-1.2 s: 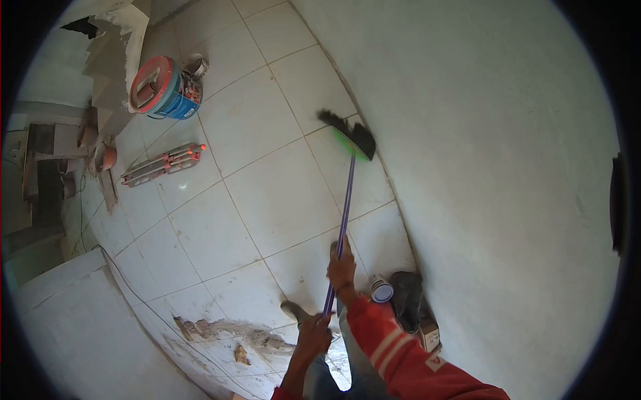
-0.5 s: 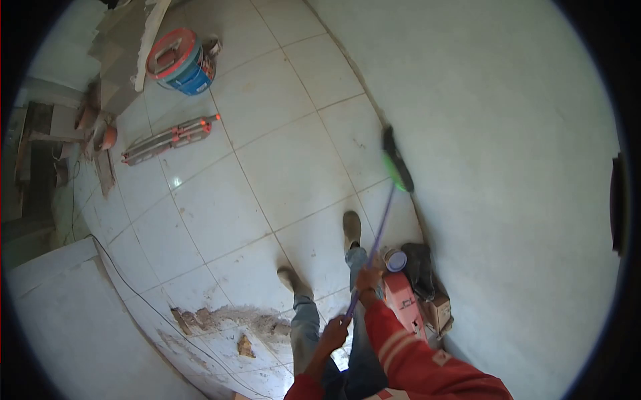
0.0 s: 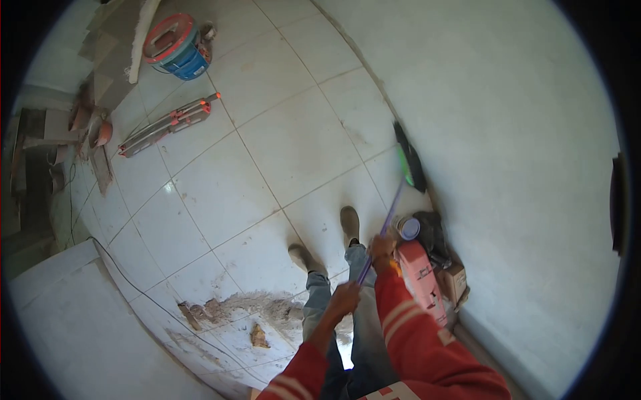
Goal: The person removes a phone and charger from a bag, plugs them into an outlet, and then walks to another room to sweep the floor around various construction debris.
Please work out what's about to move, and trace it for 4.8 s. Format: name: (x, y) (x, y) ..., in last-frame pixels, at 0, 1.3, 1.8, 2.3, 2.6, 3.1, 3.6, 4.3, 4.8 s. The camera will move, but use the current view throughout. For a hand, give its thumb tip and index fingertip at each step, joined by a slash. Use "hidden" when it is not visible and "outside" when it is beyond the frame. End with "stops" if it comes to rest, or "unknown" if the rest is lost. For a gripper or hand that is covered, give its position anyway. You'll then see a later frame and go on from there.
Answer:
broom with purple handle and green head: (391, 212) (400, 171) (298, 244) (256, 339) (261, 297) (270, 335) (316, 319) (341, 284) (276, 325)
left hand: (360, 284)/(361, 289) (376, 278)/(376, 275) (318, 339)/(324, 334) outside (295, 370)/(300, 368) outside outside/(345, 399) (356, 359)/(356, 355) (323, 394)/(327, 390)
right hand: (376, 235)/(385, 223) (380, 214)/(392, 201) (306, 286)/(314, 261) (281, 381)/(281, 369) (286, 319)/(285, 310) (290, 379)/(291, 365) (330, 364)/(331, 359) (344, 309)/(350, 295) (300, 360)/(299, 345)

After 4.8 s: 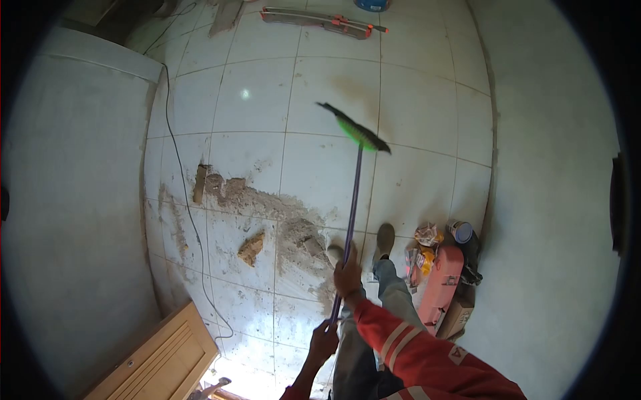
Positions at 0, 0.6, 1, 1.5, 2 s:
broom with purple handle and green head: (355, 198) (346, 246) (432, 117) (421, 63) (419, 61)
left hand: (336, 324)/(341, 322) (310, 368)/(304, 342) (442, 166)/(431, 121) (419, 58)/(421, 67) (428, 57)/(433, 66)
right hand: (340, 262)/(354, 242) (324, 306)/(338, 283) (457, 149)/(435, 144) (499, 63)/(494, 66) outside

